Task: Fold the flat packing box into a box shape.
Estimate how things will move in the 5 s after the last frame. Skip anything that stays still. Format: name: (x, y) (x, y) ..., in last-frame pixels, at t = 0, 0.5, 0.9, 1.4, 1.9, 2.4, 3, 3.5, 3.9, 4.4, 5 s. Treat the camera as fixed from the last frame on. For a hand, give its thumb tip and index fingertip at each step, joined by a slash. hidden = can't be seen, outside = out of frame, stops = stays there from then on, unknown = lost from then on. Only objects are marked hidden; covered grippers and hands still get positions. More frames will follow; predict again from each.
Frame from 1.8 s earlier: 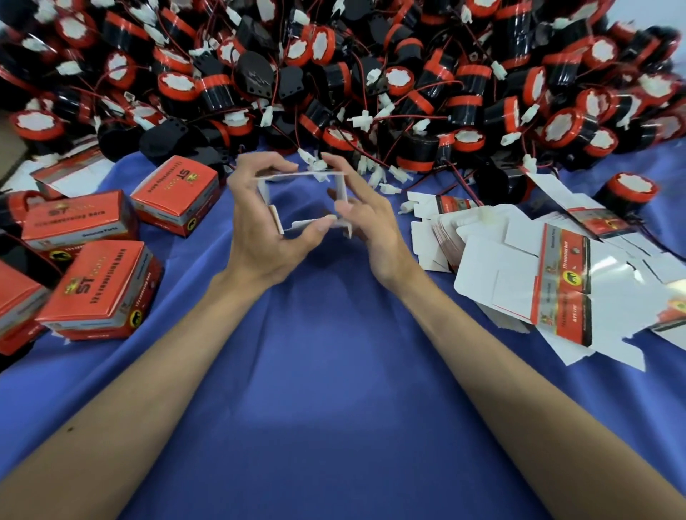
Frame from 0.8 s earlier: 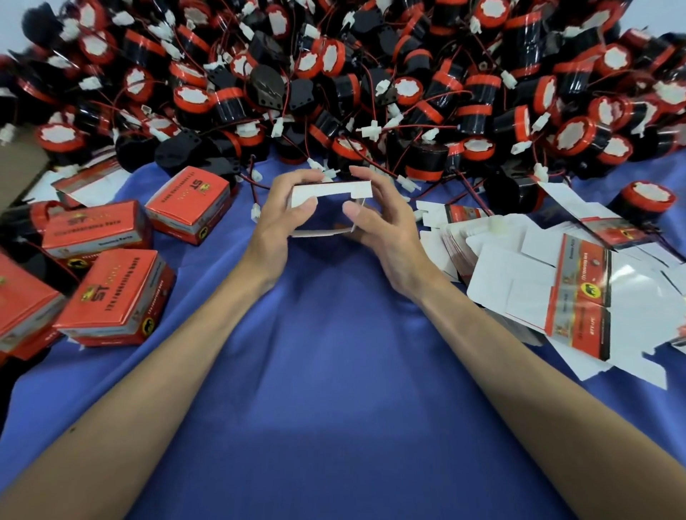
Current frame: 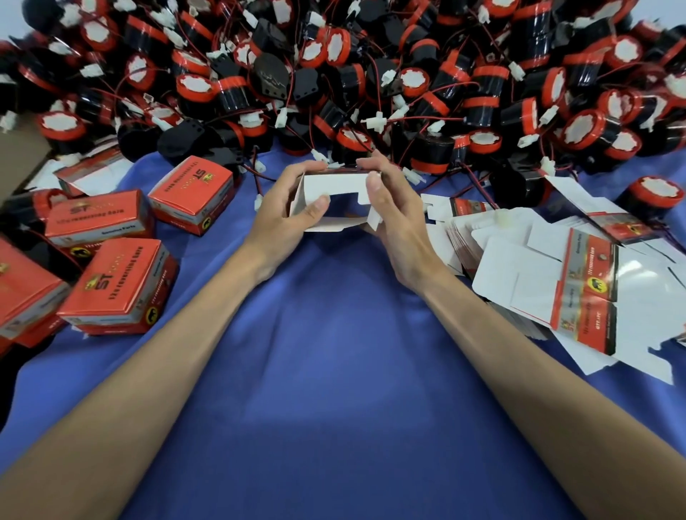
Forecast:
red and white packing box: (336, 199) (339, 197) (346, 188) (339, 190) (342, 193) (347, 195) (341, 197) (338, 198) (349, 199) (318, 183) (336, 196)
left hand: (326, 199)/(324, 171) (315, 196)/(319, 159) (341, 216)/(321, 145) (340, 195)/(313, 142) (352, 206)/(327, 152) (323, 184)/(320, 161) (332, 191)/(323, 160) (339, 193)/(325, 163) (340, 199)/(325, 159) (316, 180)/(312, 162) (335, 200)/(322, 171)
right hand: (358, 180)/(349, 171) (355, 215)/(352, 171) (358, 202)/(360, 163) (353, 194)/(351, 167) (357, 195)/(354, 166) (345, 205)/(364, 158) (324, 215)/(368, 148) (354, 202)/(355, 161) (357, 200)/(361, 170) (359, 186)/(358, 157) (349, 194)/(355, 154)

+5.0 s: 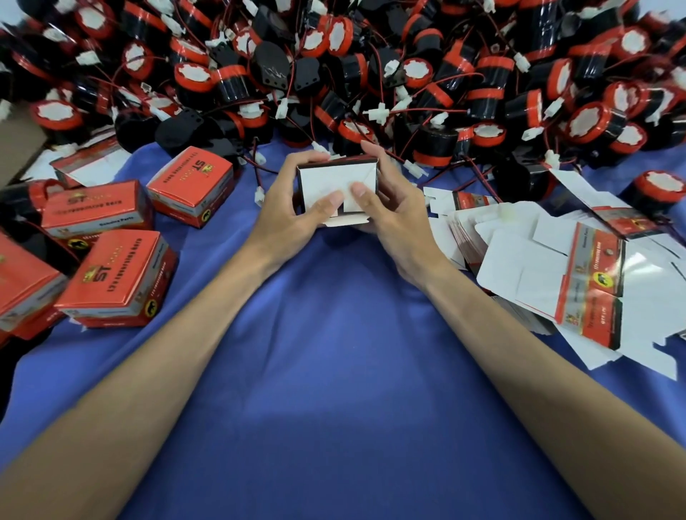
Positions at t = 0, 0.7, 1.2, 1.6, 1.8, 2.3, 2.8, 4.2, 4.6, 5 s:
red and white packing box: (338, 189) (332, 181) (350, 191) (350, 185) (350, 186) (328, 165) (346, 180) (327, 175) (310, 199) (338, 194)
left hand: (337, 193)/(324, 163) (337, 187)/(324, 161) (339, 197)/(331, 164) (336, 196)/(331, 166) (336, 194)/(332, 164) (302, 150)/(309, 142) (337, 205)/(315, 165) (357, 171)/(358, 180) (333, 154)/(340, 173) (292, 166)/(294, 168)
right hand: (352, 187)/(358, 146) (330, 198)/(365, 135) (355, 192)/(362, 153) (352, 196)/(363, 155) (354, 195)/(366, 158) (346, 206)/(343, 167) (405, 166)/(387, 157) (330, 197)/(355, 142) (364, 188)/(348, 167) (388, 181)/(374, 162)

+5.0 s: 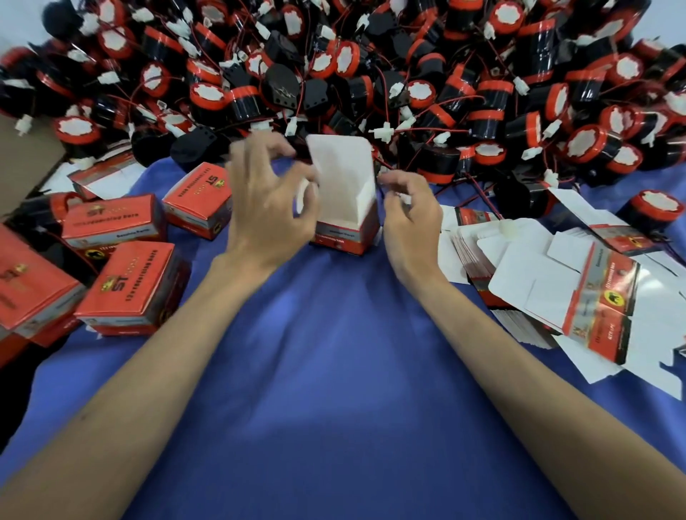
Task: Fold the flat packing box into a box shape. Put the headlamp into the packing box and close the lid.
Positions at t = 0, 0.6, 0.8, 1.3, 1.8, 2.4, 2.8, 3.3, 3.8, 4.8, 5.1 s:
red and white packing box: (345, 209) (339, 205) (339, 207) (349, 207) (351, 199) (341, 200) (336, 201) (334, 176) stops
black and red headlamp: (437, 164) (420, 157) (420, 158) (424, 162) (428, 161) (427, 159) (446, 133) (379, 206) (307, 179) (363, 225) (357, 218)
left hand: (302, 183)/(303, 184) (350, 239)/(359, 211) (351, 243)/(347, 226) (355, 239)/(347, 224) (359, 226)/(352, 210) (369, 231)/(352, 216) (372, 223)/(357, 201) (379, 239)/(368, 163) (340, 187)/(291, 159) (382, 243)/(364, 190) (377, 234)/(357, 174)
right hand: (393, 197)/(380, 179) (400, 175)/(421, 149) (413, 173)/(425, 154) (407, 179)/(414, 177) (414, 168)/(419, 164) (417, 161)/(443, 146) (415, 127)/(458, 112) (364, 228)/(396, 169) (369, 216)/(377, 195) (409, 199)/(399, 166) (398, 178)/(410, 148)

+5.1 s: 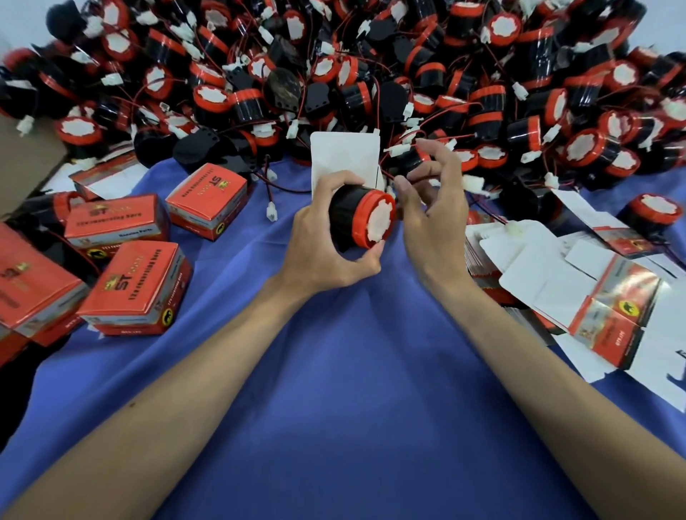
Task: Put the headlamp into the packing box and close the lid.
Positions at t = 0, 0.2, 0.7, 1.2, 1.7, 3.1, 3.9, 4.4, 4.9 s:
red and white packing box: (343, 172) (343, 172) (343, 172) (343, 172) (343, 172) (347, 211) (341, 212) stops
black and red headlamp: (361, 218) (372, 225) (358, 212) (357, 204) (353, 198) (341, 187) (333, 207) (332, 215) (336, 211)
left hand: (381, 234)/(361, 175) (386, 247)/(376, 184) (383, 222)/(355, 174) (361, 209)/(335, 172) (370, 210)/(327, 173) (318, 178)/(330, 184) (322, 181)/(326, 181) (319, 188)/(321, 183) (316, 184)/(317, 183)
right hand: (401, 180)/(414, 149) (403, 172)/(426, 146) (369, 192)/(362, 178) (324, 224)/(337, 165) (330, 222)/(321, 186) (332, 188)/(324, 174) (329, 190)/(310, 188) (329, 204)/(325, 224) (348, 164)/(320, 158)

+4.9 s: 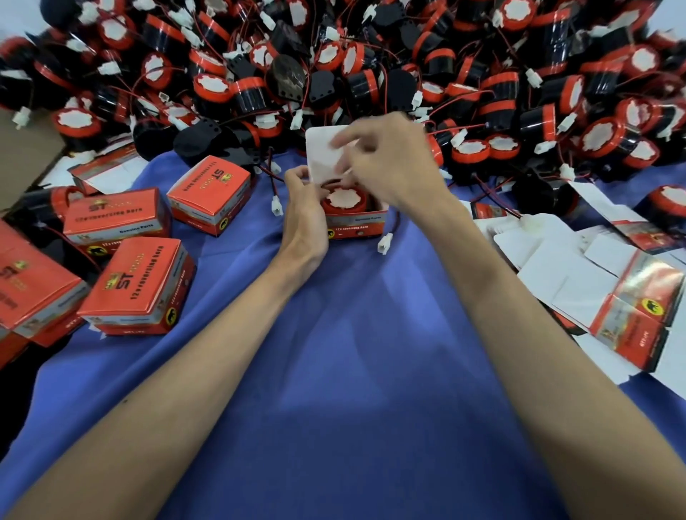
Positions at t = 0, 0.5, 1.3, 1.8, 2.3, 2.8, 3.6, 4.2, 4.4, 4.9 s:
left hand: (323, 177)/(323, 176) (325, 177)/(324, 170) (326, 199)/(319, 162) (326, 194)/(323, 170) (322, 162)/(330, 167) (332, 178)/(333, 173) (336, 203)/(334, 174) (337, 209)/(328, 163) (332, 209)/(328, 178) (333, 211)/(328, 169)
right hand: (356, 156)/(327, 150) (364, 199)/(363, 190) (348, 205)/(384, 149) (368, 151)/(355, 171) (360, 178)/(353, 161) (353, 186)/(353, 179) (360, 201)/(358, 173) (359, 207)/(352, 183) stops

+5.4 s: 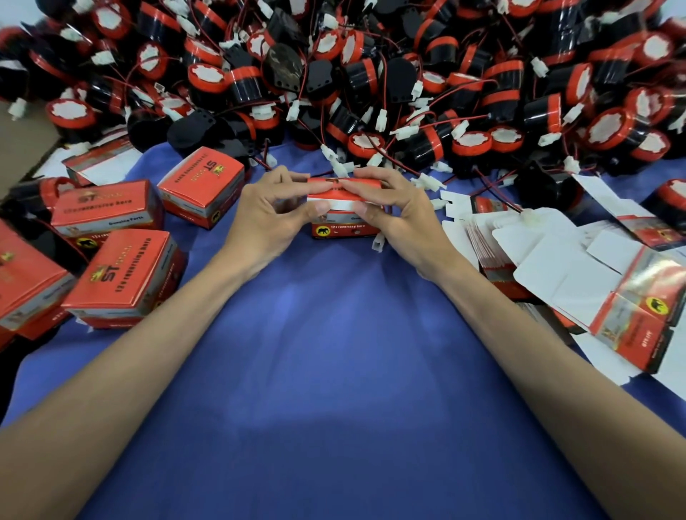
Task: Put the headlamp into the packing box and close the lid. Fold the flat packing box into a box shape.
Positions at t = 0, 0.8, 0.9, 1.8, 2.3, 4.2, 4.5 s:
red and white packing box: (345, 207) (352, 212) (352, 211) (341, 208) (328, 206) (202, 196) (202, 196)
left hand: (329, 202)/(325, 168) (333, 210)/(334, 187) (334, 208)/(336, 188) (341, 208)/(336, 202) (342, 207)/(335, 166) unknown
right hand: (355, 204)/(343, 179) (357, 204)/(348, 175) (358, 205)/(348, 182) (353, 211)/(344, 185) (372, 194)/(371, 152) (356, 207)/(352, 210) (357, 206)/(353, 211)

